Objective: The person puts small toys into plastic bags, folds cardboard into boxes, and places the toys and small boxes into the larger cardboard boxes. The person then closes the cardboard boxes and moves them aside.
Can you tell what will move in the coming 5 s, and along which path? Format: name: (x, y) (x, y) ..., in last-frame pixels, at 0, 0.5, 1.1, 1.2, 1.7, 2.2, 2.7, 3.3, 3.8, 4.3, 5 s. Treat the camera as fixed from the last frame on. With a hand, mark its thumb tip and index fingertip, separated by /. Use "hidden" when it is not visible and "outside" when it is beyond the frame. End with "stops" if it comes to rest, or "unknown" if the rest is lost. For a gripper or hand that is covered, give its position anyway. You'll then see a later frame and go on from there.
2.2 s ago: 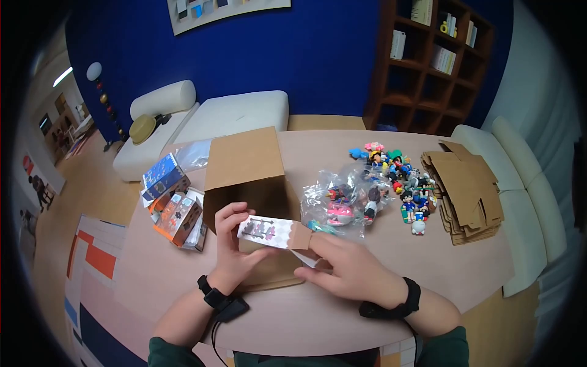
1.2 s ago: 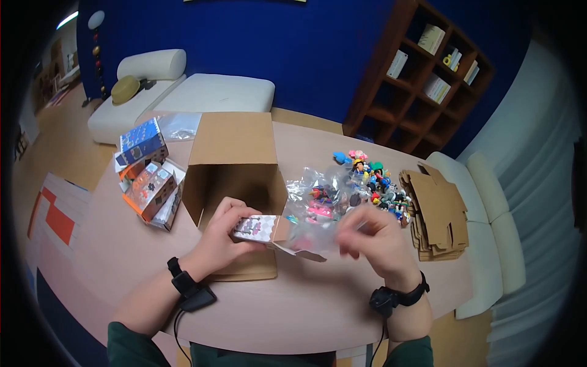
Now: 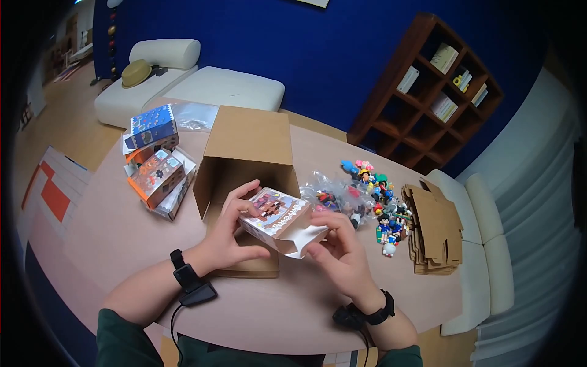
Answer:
small white printed toy box: (278, 220) (297, 248) (279, 231) (268, 219) (267, 220) (280, 214) (282, 219) (211, 199) (152, 171) stops
brown cardboard box: (248, 168) (248, 168) (248, 168) (248, 168) (248, 168) (248, 168) (248, 168) (248, 168) (248, 168) (248, 168) (289, 161)
left hand: (266, 247)/(256, 212) (271, 252)/(277, 219) (271, 253)/(273, 213) (269, 247)/(268, 209) (272, 249)/(271, 217) (266, 239)/(268, 210) (263, 240)/(267, 215) (180, 209)/(170, 154) (135, 154)/(134, 156) (241, 178)/(251, 175) (244, 181)/(259, 173)
right hand: (307, 251)/(312, 215) (329, 228)/(330, 198) (295, 262)/(310, 203) (292, 263)/(305, 207) (289, 252)/(301, 221) (301, 243)/(312, 217) (308, 241)/(319, 207) (273, 289)/(264, 256) (273, 295)/(262, 268) (275, 293)/(262, 268) (285, 310)/(268, 290)

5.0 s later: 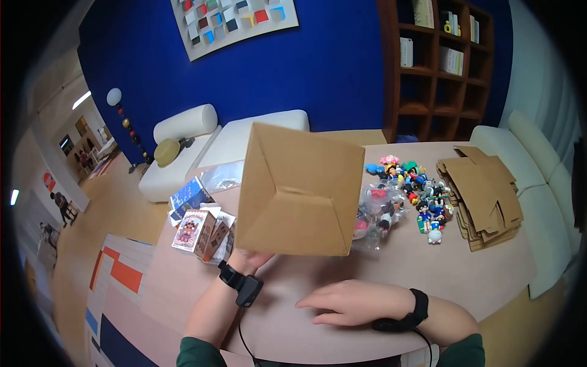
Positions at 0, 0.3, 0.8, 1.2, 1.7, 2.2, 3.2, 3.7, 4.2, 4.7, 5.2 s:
brown cardboard box: (298, 191) (302, 211) (300, 205) (300, 213) (314, 211) (316, 212) (286, 256) (271, 245) (292, 246) (396, 146) (482, 181)
left hand: (264, 221)/(277, 210) (277, 223)/(290, 219) (279, 221)/(292, 214) (279, 222)/(292, 216) (276, 221)/(289, 215) (276, 227)/(278, 214) (259, 232)/(252, 215) (242, 241)/(235, 224) (313, 225)/(310, 208) (274, 218)/(271, 202) (281, 219)/(284, 210)
right hand: (317, 322)/(302, 306) (323, 272)/(311, 249) (335, 258)/(344, 231) (323, 288)/(343, 254) (353, 261)/(359, 247) (419, 254)/(473, 173) (315, 365)/(284, 306) (338, 276)/(340, 237) (342, 287)/(326, 266) (441, 172)/(436, 158) (511, 192)/(510, 189)

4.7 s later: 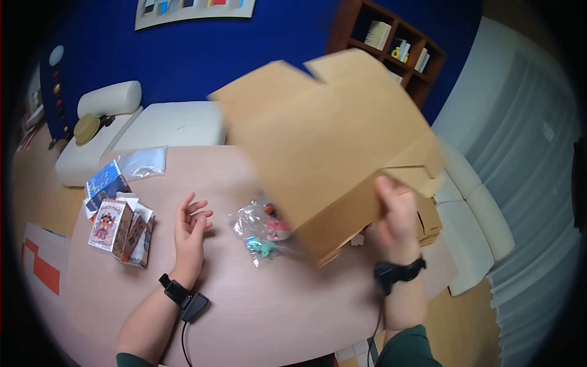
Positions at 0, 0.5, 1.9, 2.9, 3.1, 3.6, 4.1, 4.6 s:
brown cardboard box: (335, 151) (404, 192) (398, 200) stops
red and white toy: hidden (298, 195) (298, 195) hidden hidden hidden (261, 236) (235, 264)
clear plastic bag: hidden (296, 200) (296, 200) hidden hidden hidden (270, 217) (248, 257)
brown-haired figurine: (309, 222) (309, 222) (309, 222) hidden hidden (240, 220) hidden hidden
black and blue figurine: (271, 210) (271, 210) (271, 210) (271, 210) (261, 209) (216, 204) (211, 203) (211, 203)
pink toy in a clear bag: (278, 228) (278, 228) (278, 228) (278, 228) (264, 230) (215, 222) stops
teal toy in a clear bag: (260, 246) (260, 246) (260, 246) (260, 246) (251, 249) (215, 248) (201, 243) (201, 243)
left hand: (198, 214)/(195, 196) (204, 215)/(206, 206) (206, 217)/(209, 209) (216, 222)/(219, 214) (224, 226)/(215, 202) (224, 229)/(204, 195) (239, 241)/(233, 212) (238, 234)/(243, 237)
right hand: (379, 181)/(373, 168) (432, 204)/(431, 201) (252, 259)/(240, 255) (298, 221)/(301, 192) (275, 227)/(286, 196) (248, 193)/(241, 190) (286, 206)/(278, 203) (263, 233)/(260, 227)

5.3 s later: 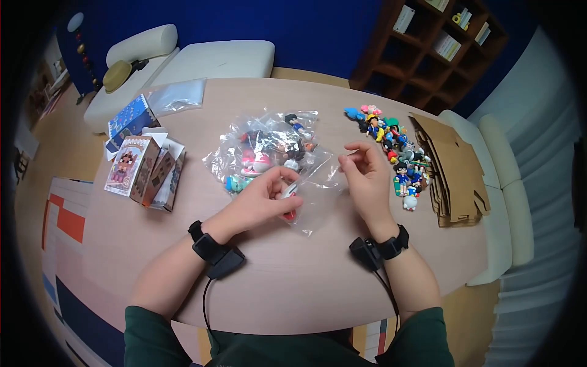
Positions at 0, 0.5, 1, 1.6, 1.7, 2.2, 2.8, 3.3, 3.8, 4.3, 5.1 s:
red and white toy: (290, 206) (292, 176) (325, 170) (387, 166) stops
clear plastic bag: (316, 191) (270, 156) (302, 160) (395, 127) (357, 135) (245, 108) (224, 113) stops
brown-haired figurine: hidden hidden hidden (283, 167) (283, 167) (283, 167) (306, 197) (325, 178) (295, 165) (291, 158) (315, 171)
clear plastic bag: hidden hidden hidden hidden hidden (273, 216) (280, 216) (315, 169) (313, 161) (312, 163) (306, 162)
left hand: (302, 200)/(301, 185) (287, 177)/(281, 167) (295, 188)/(296, 174) (298, 191)/(308, 182) (296, 195)/(309, 178) (226, 120)/(236, 100) (211, 121)/(223, 102) (300, 152)/(309, 148) (292, 167)/(288, 149) (276, 137)/(284, 141) (291, 148)/(292, 143)
right hand: (340, 161)/(342, 153) (306, 203)/(305, 187) (332, 169)/(334, 165) (406, 142)/(411, 143) (363, 170)/(366, 166) (332, 173)/(324, 173) (311, 199)/(307, 185) (327, 176)/(314, 163) (355, 155)/(336, 152) (341, 161)/(337, 168) (330, 170)/(319, 156)

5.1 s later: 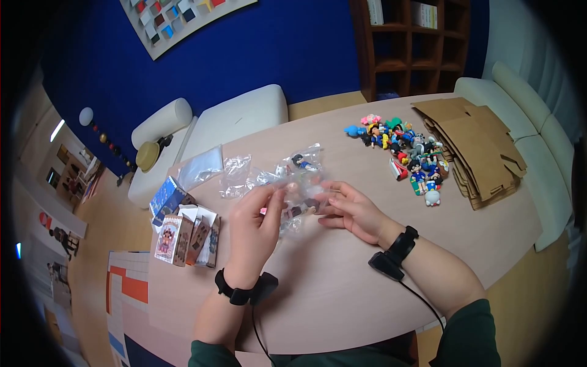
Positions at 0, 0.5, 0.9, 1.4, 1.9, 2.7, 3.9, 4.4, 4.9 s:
brown-haired figurine: (303, 207) (302, 212) (314, 216) (360, 166) (344, 172) stops
clear plastic bag: (301, 200) (297, 197) (292, 201) (227, 184) (228, 190) stops
black and blue figurine: (266, 190) (266, 190) (266, 190) (266, 190) (272, 189) (305, 197) (328, 226) (320, 230) (324, 230)
clear plastic bag: (264, 184) (264, 184) (264, 184) (264, 184) (265, 183) (315, 194) (338, 218) (312, 216) (317, 218)
left hand: (279, 194)/(282, 188) (268, 187)/(280, 185) (267, 186)/(278, 184) (232, 194)/(233, 183) (271, 201)/(267, 182) (293, 198)/(299, 194) (322, 217)/(325, 232) (315, 215)/(308, 218) (320, 218)/(315, 224)
right hand: (331, 198)/(322, 187) (329, 207)/(321, 203) (325, 213)/(317, 204) (363, 175)/(364, 161) (358, 178)/(351, 174) (338, 189)/(330, 178) (347, 190)/(340, 170) (325, 210)/(317, 207) (321, 215)/(319, 216)

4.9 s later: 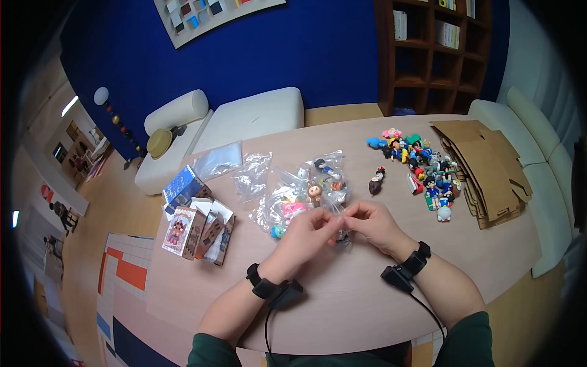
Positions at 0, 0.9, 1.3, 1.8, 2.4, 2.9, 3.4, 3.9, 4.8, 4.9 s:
black and blue figurine: (343, 235) (342, 218) (321, 197) (322, 224) (392, 170) (380, 173) (386, 180) stops
clear plastic bag: (339, 222) (358, 205) (333, 205) (322, 216) (250, 153) (269, 181) (257, 184) stops
pink toy in a clear bag: (293, 210) (293, 210) (293, 210) (293, 210) (293, 210) (293, 210) (299, 212) (312, 212) (317, 204) (317, 202)
left hand: (342, 223)/(336, 228) (324, 196)/(342, 198) (304, 190)/(307, 187) (306, 193)/(310, 191) (226, 165)/(229, 159) (270, 195)/(270, 188) (302, 221)/(295, 194) (313, 224)/(313, 193) (328, 211)/(330, 191) (326, 209)/(326, 190)
right hand: (343, 220)/(341, 221) (374, 188)/(382, 189) (354, 207)/(345, 200) (339, 236)/(327, 222) (388, 184)/(390, 175) (382, 189)/(375, 181) (387, 187)/(378, 181) (377, 192)/(369, 192) (346, 214)/(339, 201) (344, 217)/(338, 206)

